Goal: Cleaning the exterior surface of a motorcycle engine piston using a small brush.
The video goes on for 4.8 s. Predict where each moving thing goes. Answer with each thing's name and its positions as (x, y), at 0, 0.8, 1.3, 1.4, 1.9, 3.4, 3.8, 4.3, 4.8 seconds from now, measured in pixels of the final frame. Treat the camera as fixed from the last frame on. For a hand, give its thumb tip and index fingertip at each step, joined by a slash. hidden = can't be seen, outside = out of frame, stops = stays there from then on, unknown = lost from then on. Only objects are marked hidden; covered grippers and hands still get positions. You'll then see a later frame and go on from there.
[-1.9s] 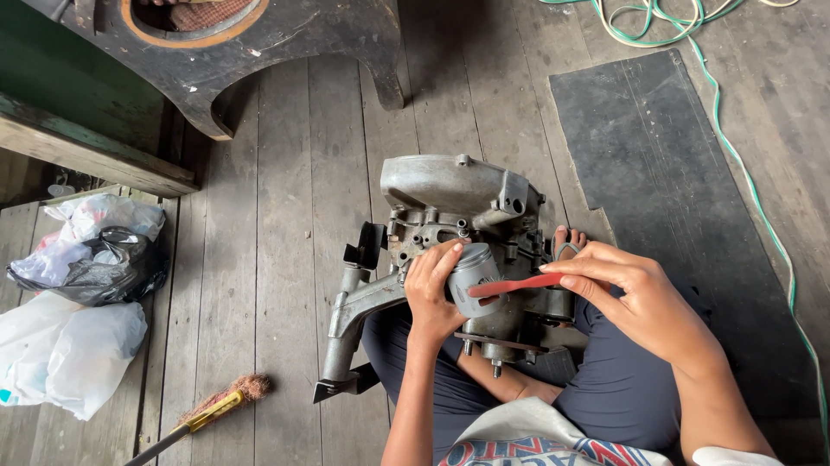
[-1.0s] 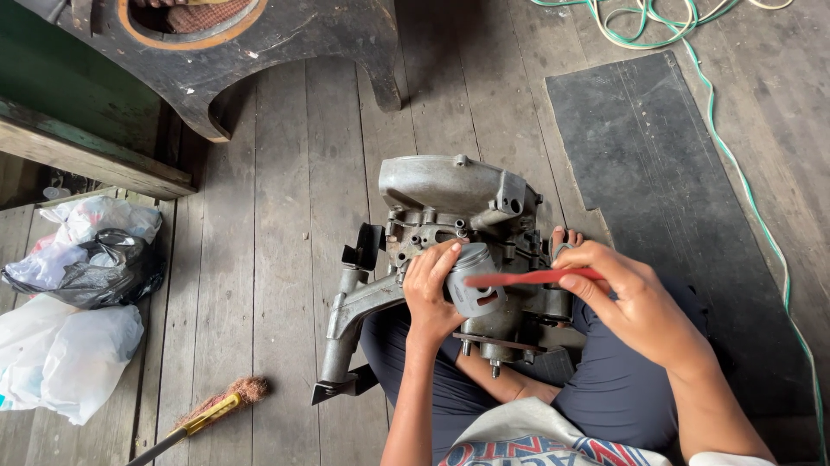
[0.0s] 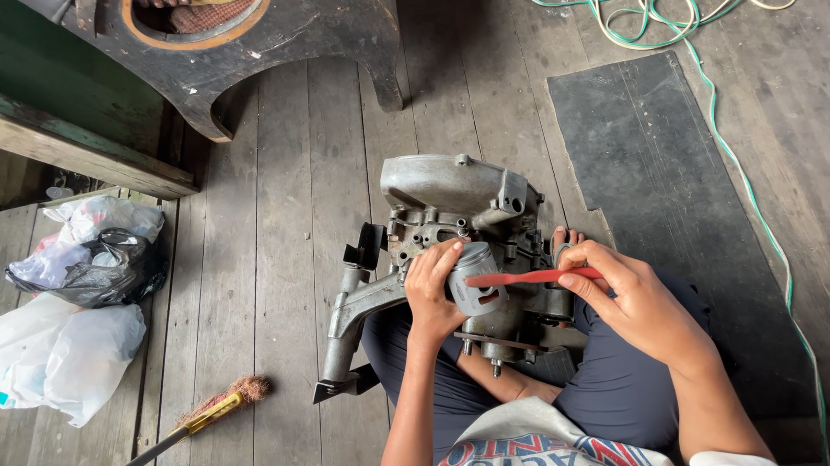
small red brush: (532, 277) (528, 285) (529, 284) (529, 284) (529, 292) (529, 296) (531, 297) (533, 280) (528, 287)

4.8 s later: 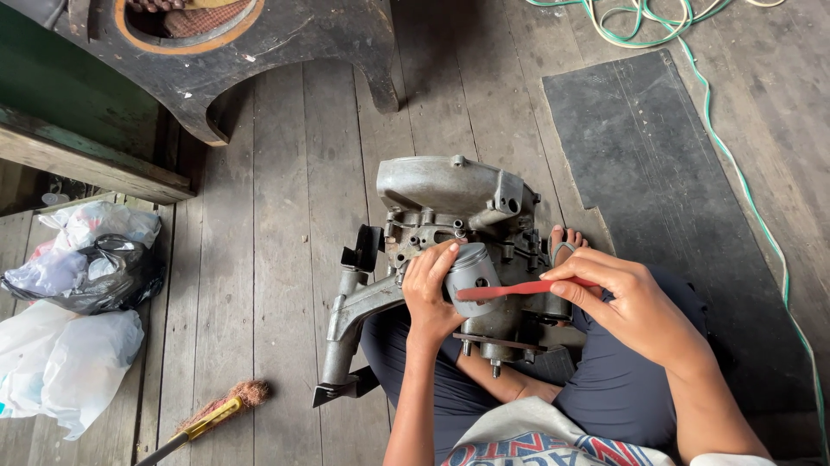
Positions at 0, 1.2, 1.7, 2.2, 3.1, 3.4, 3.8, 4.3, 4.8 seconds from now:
small red brush: (525, 287) (525, 281) (530, 265) (523, 286) (527, 295) (524, 302) (524, 300) (544, 271) (527, 301)
right hand: (555, 293)/(550, 283) (560, 286)/(552, 278) (563, 280)/(553, 266) (556, 291)/(544, 273) (558, 294)/(567, 285) (555, 297)/(564, 288) (551, 289)/(557, 291) (565, 274)/(573, 275) (553, 290)/(562, 289)

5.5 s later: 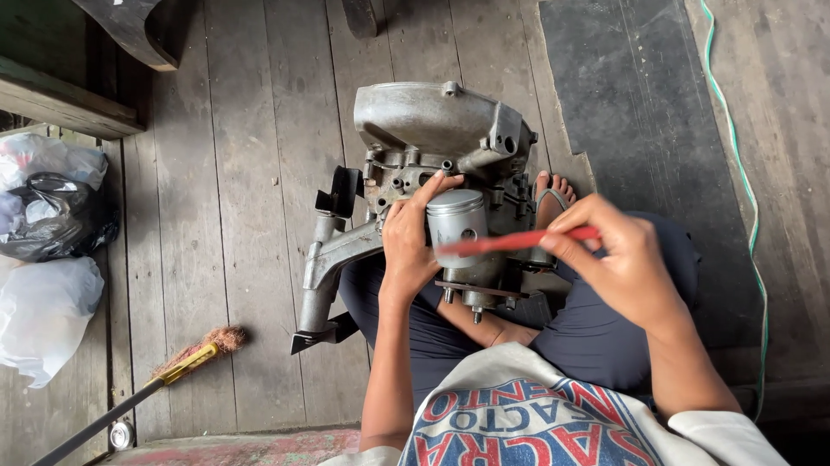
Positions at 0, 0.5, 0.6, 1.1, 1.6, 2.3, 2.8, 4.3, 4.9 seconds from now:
small red brush: (516, 241) (520, 232) (513, 247) (524, 224) (502, 255) (522, 267) (539, 232) (535, 243) (548, 231)
left hand: (484, 241)/(443, 172) (482, 236)/(450, 178) (480, 236)/(450, 179) (476, 231)/(451, 180) (492, 250)/(453, 180) stops
right hand: (549, 234)/(561, 232) (549, 241)/(563, 232) (544, 246)/(556, 236) (549, 233)/(563, 225) (528, 253)/(542, 242) (548, 272)/(557, 256) (562, 246)/(578, 235) (552, 258)/(570, 243) (572, 243)/(583, 230)

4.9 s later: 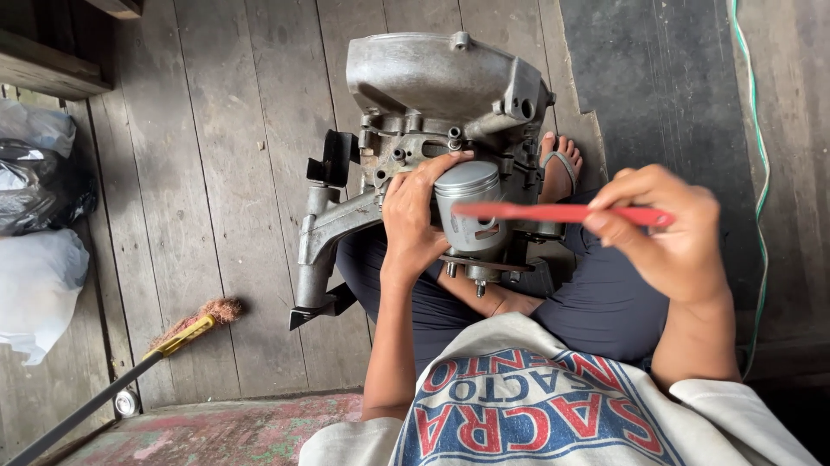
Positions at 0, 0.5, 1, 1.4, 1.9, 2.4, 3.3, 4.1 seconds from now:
small red brush: (560, 212) (551, 222) (540, 232) (547, 219) (553, 207) (545, 241) (537, 233) (555, 199)
left hand: (486, 214)/(458, 155) (495, 222)/(462, 155) (482, 209)/(459, 151) (484, 216)/(457, 148) (477, 209)/(451, 149) (471, 214)/(447, 150) (483, 215)/(444, 145) (468, 213)/(448, 147)
right hand: (588, 226)/(600, 211) (581, 231)/(589, 220) (575, 234)/(580, 223) (578, 228)/(586, 216) (579, 224)/(583, 213) (570, 246)/(577, 239) (571, 239)/(559, 233) (585, 215)/(572, 212)

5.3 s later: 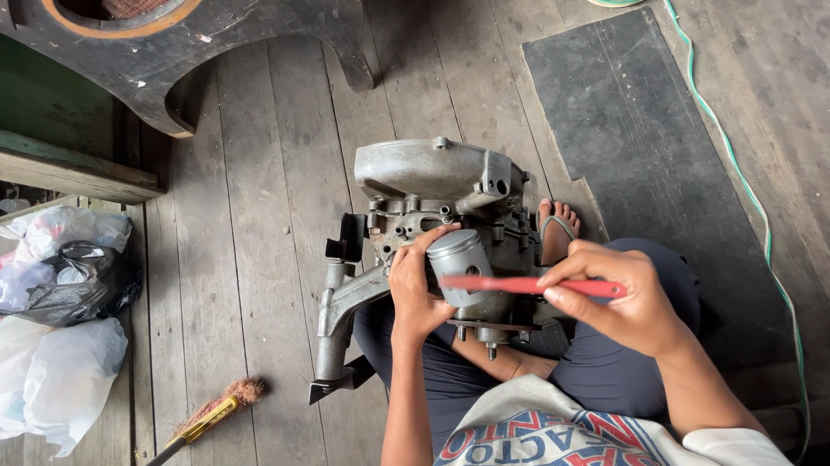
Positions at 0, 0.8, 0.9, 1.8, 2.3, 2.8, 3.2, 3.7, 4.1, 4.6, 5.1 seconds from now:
small red brush: (529, 285) (521, 300) (520, 298) (525, 274) (515, 300) (530, 271) (523, 285) (523, 285) (535, 269) (517, 300) (534, 274)
left hand: (472, 278)/(446, 229) (487, 286)/(445, 228) (483, 280)/(446, 228) (474, 272)/(445, 227) (478, 276)/(446, 227) (470, 272)/(447, 228) (472, 273)/(447, 229) (475, 273)/(446, 228) (476, 272)/(445, 228) (478, 276)/(447, 227) (472, 272)/(447, 228)
right hand: (550, 297)/(544, 292) (540, 303)/(536, 305) (541, 301)/(536, 301) (542, 289)/(538, 287) (537, 304)/(529, 305) (545, 286)/(539, 283) (540, 297)/(534, 295) (543, 293)/(538, 293) (549, 283)/(545, 282) (540, 301)/(533, 300) (550, 285)/(543, 284)

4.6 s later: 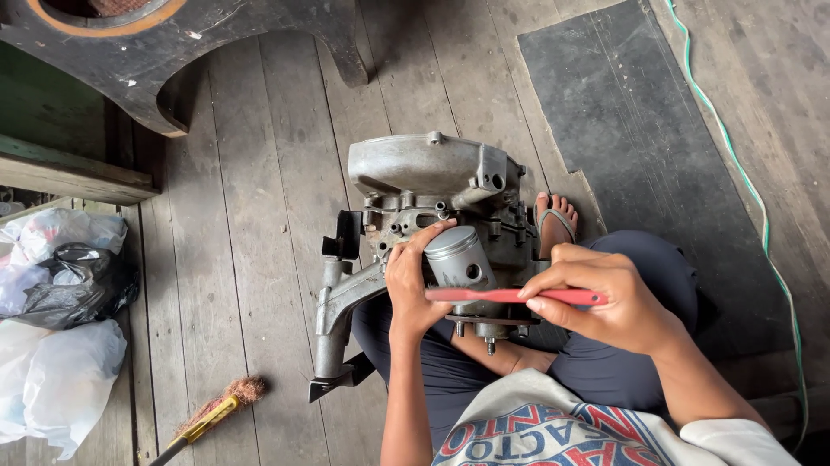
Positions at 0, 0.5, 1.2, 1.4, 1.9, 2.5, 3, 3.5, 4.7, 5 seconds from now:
small red brush: (515, 296) (531, 270) (536, 267) (517, 297) (533, 269) (517, 290) (533, 273) (517, 303) (537, 274) (526, 293)
right hand: (537, 298)/(530, 297) (548, 281)/(541, 280) (551, 281)/(546, 279) (540, 298)/(534, 298) (547, 281)/(543, 280) (539, 294)/(535, 294) (547, 286)/(542, 286) (538, 302)/(533, 304) (560, 290)/(554, 279) (552, 300)/(544, 292)

